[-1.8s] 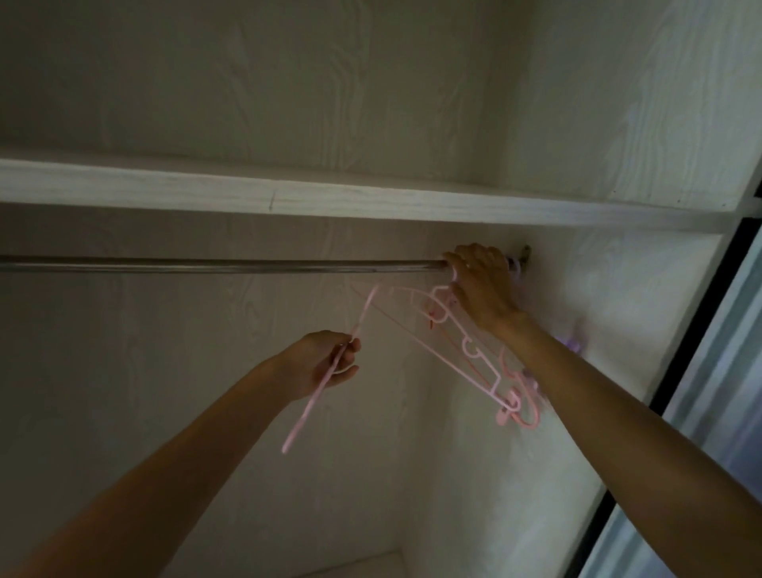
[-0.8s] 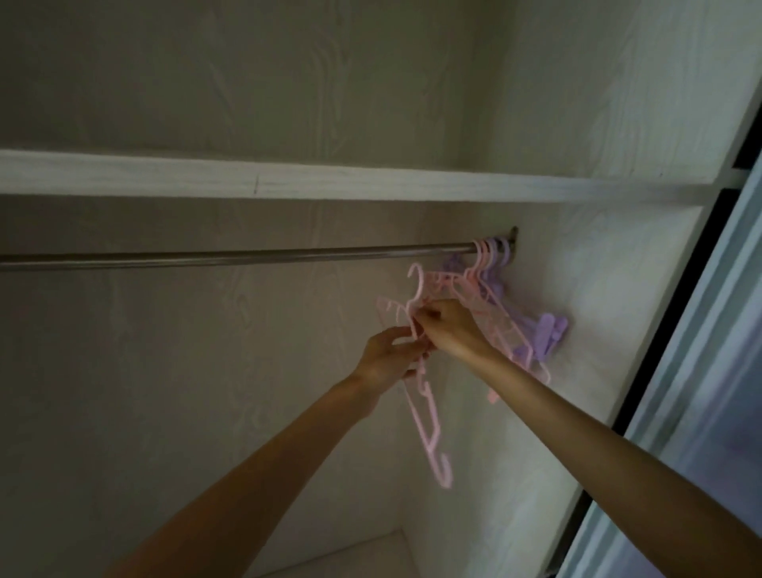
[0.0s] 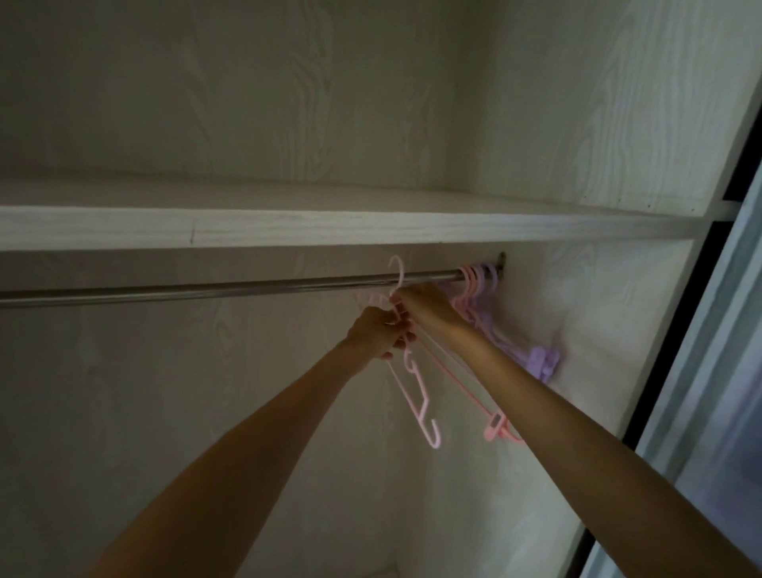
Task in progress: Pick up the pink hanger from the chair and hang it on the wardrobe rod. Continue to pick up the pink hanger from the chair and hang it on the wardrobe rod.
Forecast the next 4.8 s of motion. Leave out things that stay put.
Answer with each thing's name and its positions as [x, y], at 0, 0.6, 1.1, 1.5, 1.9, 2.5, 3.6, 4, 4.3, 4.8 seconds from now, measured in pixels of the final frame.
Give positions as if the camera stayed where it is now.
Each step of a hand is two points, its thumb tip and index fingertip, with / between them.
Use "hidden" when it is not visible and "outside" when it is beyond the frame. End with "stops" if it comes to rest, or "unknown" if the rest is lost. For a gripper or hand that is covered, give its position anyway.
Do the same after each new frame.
pink plastic hanger: [405, 358] [392, 365] [463, 351] [463, 361] hidden hidden hidden hidden hidden hidden
left hand: [410, 320]/[412, 328] [356, 320]/[369, 301] [368, 325]/[362, 264] [377, 375]/[383, 323] outside outside outside outside outside outside
right hand: [393, 299]/[391, 312] [396, 298]/[403, 267] [457, 302]/[454, 271] [485, 364]/[469, 345] outside outside outside outside outside outside

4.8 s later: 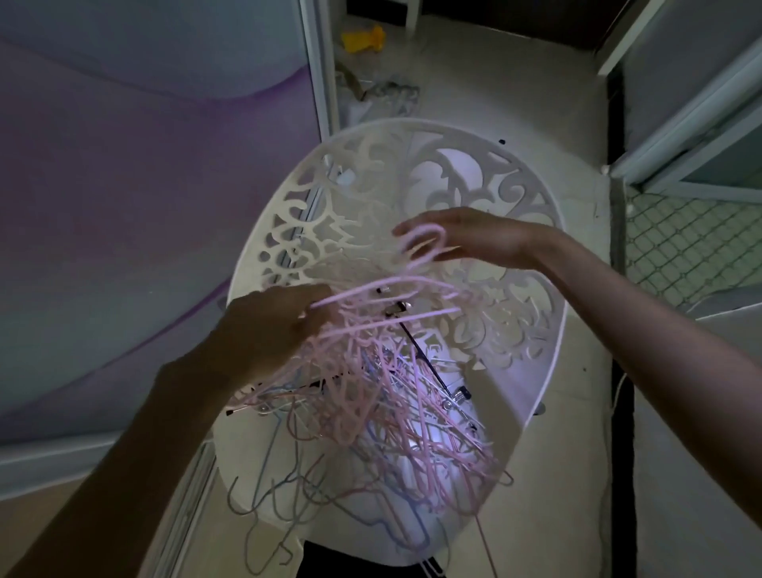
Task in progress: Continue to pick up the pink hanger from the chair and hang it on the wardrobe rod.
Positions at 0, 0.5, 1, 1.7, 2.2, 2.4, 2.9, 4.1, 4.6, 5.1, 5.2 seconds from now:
pink plastic hanger: [375, 304] [315, 339] [303, 327] [290, 323] [288, 336] [298, 335] [299, 336] outside hidden hidden hidden
pink plastic hanger: hidden hidden hidden [436, 393] [483, 380] [494, 379] [478, 361] [555, 404] hidden hidden hidden
left hand: [332, 299]/[332, 317] [293, 339]/[309, 352] [279, 333]/[300, 339] [267, 322]/[289, 336] [262, 341]/[275, 358] [286, 353]/[302, 364] [271, 347]/[274, 326] outside unknown
right hand: [414, 237]/[394, 243] [432, 388]/[434, 366] [352, 359]/[377, 363] [398, 352]/[405, 378] [459, 327]/[447, 343] [478, 329]/[464, 348] [465, 335]/[478, 362] [508, 317]/[473, 352] unknown

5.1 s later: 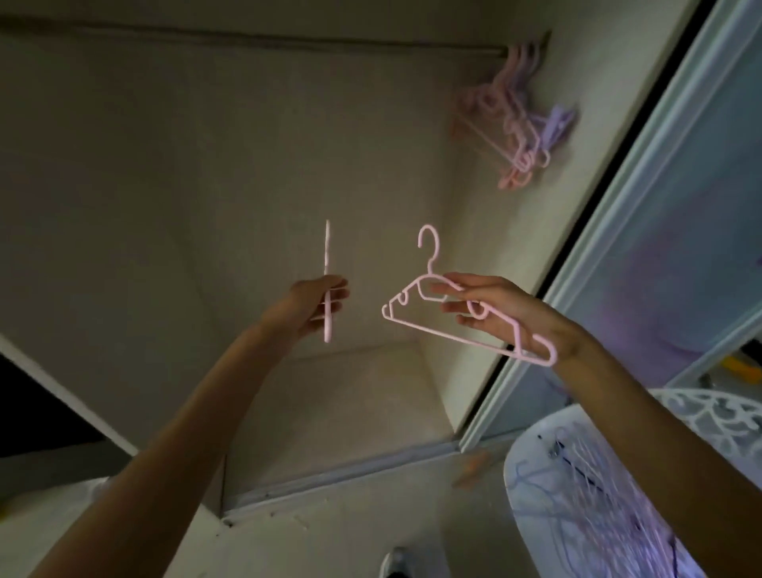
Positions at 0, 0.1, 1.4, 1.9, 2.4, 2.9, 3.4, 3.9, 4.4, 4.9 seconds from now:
pink plastic hanger: [327, 292] [329, 251] [366, 125] [366, 130] [381, 133] [412, 176] [445, 136] [456, 138] [481, 132] [495, 126]
pink plastic hanger: [458, 316] [459, 277] [448, 123] [472, 121] [493, 124] hidden hidden hidden hidden hidden
left hand: [340, 275]/[347, 282] [342, 237]/[349, 245] [377, 110]/[382, 116] [377, 114]/[383, 123] [395, 116]/[399, 125] [389, 156]/[397, 173] [367, 79]/[373, 24] [373, 92]/[374, 27] [381, 94]/[374, 26] [379, 106]/[374, 26]
right hand: [449, 298]/[432, 285] [446, 259]/[432, 246] [449, 78]/[453, 70] [457, 77]/[466, 51] [476, 72]/[486, 57] [435, 152]/[427, 160] [439, 66]/[440, 95] [438, 72]/[468, 67] [476, 87]/[482, 57] [492, 93]/[502, 55]

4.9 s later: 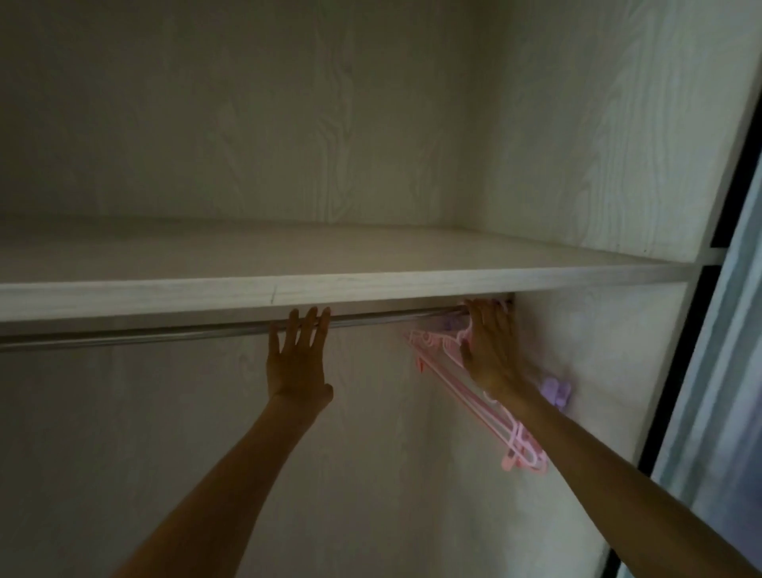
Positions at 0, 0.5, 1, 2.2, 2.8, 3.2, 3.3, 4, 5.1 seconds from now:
left hand: [333, 377]/[322, 303] [449, 522]/[452, 496] outside outside outside outside outside outside outside
right hand: [466, 347]/[469, 310] outside/[577, 569] outside outside outside outside outside outside outside

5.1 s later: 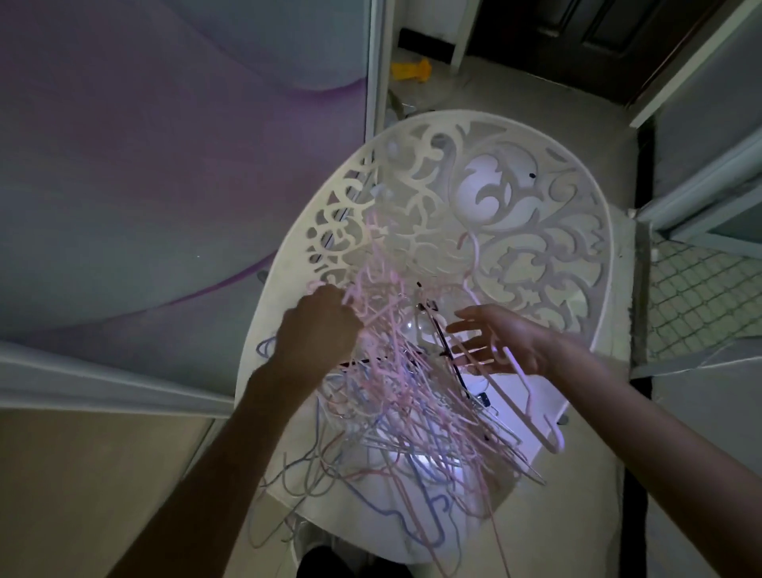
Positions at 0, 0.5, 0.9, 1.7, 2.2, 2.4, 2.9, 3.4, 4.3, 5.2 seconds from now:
pink plastic hanger: [498, 352] [494, 357] [451, 383] [500, 393] [510, 388] [513, 390] [482, 366] [496, 389] hidden hidden
pink plastic hanger: [363, 304] [389, 319] [380, 342] [398, 350] [373, 336] [374, 344] [356, 349] [324, 362] hidden hidden
left hand: [347, 317]/[345, 313] [365, 310]/[369, 303] [384, 373]/[393, 368] [384, 307]/[384, 306] [365, 301]/[374, 285] [372, 298]/[379, 293] [347, 307]/[359, 297] [288, 308]/[289, 295] unknown
right hand: [454, 315]/[444, 334] [451, 319]/[446, 338] [406, 331]/[414, 345] [457, 388]/[449, 353] [461, 367]/[458, 338] [466, 363]/[460, 345] [466, 366]/[451, 331] [459, 326]/[453, 335] unknown

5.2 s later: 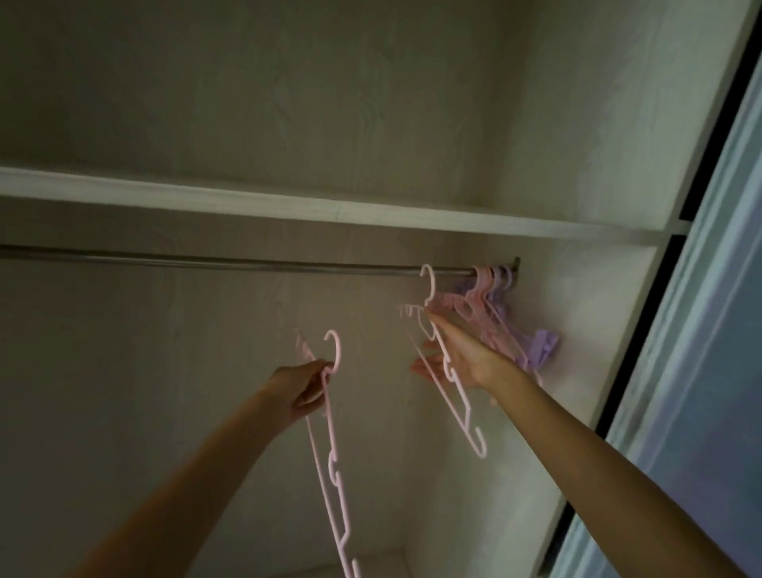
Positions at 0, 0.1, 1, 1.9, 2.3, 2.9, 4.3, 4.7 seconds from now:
pink plastic hanger: [443, 367] [437, 342] [392, 342] [463, 332] hidden hidden hidden hidden
pink plastic hanger: [326, 447] [329, 430] [353, 380] [372, 369] [427, 351] [438, 336] hidden hidden
left hand: [326, 365]/[334, 374] [328, 351]/[336, 357] [347, 324]/[355, 327] [357, 319]/[363, 321] [378, 302]/[383, 308] [357, 302]/[361, 252] [408, 361]/[411, 337] outside
right hand: [419, 312]/[423, 338] [414, 296]/[417, 318] [398, 282]/[412, 252] [412, 286]/[424, 283] [412, 318]/[406, 329] [420, 292]/[439, 279] [489, 374]/[484, 367] outside

